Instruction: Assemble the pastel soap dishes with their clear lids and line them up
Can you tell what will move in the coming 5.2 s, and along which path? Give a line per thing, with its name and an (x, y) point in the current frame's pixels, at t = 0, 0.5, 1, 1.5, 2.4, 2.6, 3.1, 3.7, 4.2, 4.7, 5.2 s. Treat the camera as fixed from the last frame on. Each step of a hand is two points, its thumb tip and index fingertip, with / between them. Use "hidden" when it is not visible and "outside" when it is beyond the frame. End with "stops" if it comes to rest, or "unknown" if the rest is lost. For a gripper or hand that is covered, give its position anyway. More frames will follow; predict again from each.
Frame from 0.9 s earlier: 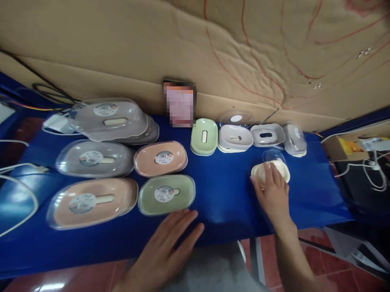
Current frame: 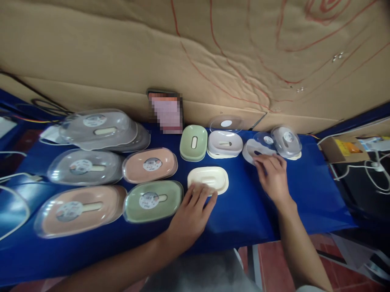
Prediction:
cream soap dish base: (208, 180) (213, 199) hidden hidden hidden hidden hidden hidden hidden hidden hidden
lavender-grey slotted soap dish tray: (259, 152) (235, 186) (213, 192) (215, 188) (224, 200) (223, 200) (227, 203) (80, 171) (82, 167) stops
clear lid with round sticker: (257, 169) (257, 169) (257, 169) (257, 169) (219, 198) (220, 198) (226, 202) (72, 166) (76, 162) stops
pale lilac soap dish with cream base: (225, 144) (225, 144) (225, 144) (225, 144) (225, 144) (225, 144) (225, 144) (225, 144) (225, 144) (227, 170) (227, 184)
left hand: (209, 206)/(216, 193) (211, 212)/(221, 205) (208, 207)/(219, 192) (208, 205)/(215, 189) (214, 213)/(216, 184) (214, 214)/(219, 186) (215, 217)/(221, 191) (68, 191)/(41, 156) (118, 208)/(110, 188) (218, 208)/(228, 198) (217, 204)/(225, 196)
right hand: (256, 164)/(252, 161) (244, 180)/(241, 167) (223, 187)/(215, 170) (225, 205)/(217, 189) (230, 218)/(221, 203) (230, 217)/(221, 204) (230, 218)/(226, 206) (232, 191)/(235, 171) (240, 175)/(242, 155) (237, 183)/(230, 172) (240, 198)/(230, 189)

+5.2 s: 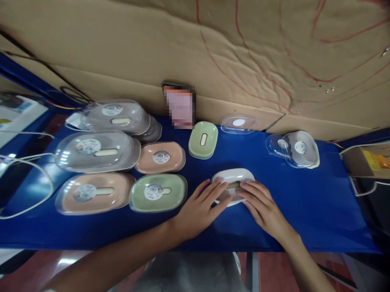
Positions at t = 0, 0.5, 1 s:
pale lilac soap dish with cream base: (233, 186) (228, 185) (224, 182)
left hand: (221, 205)/(230, 198) (222, 205)/(225, 197) (209, 198)/(219, 192)
right hand: (246, 202)/(237, 192) (240, 201)/(232, 190) (249, 138)/(252, 129)

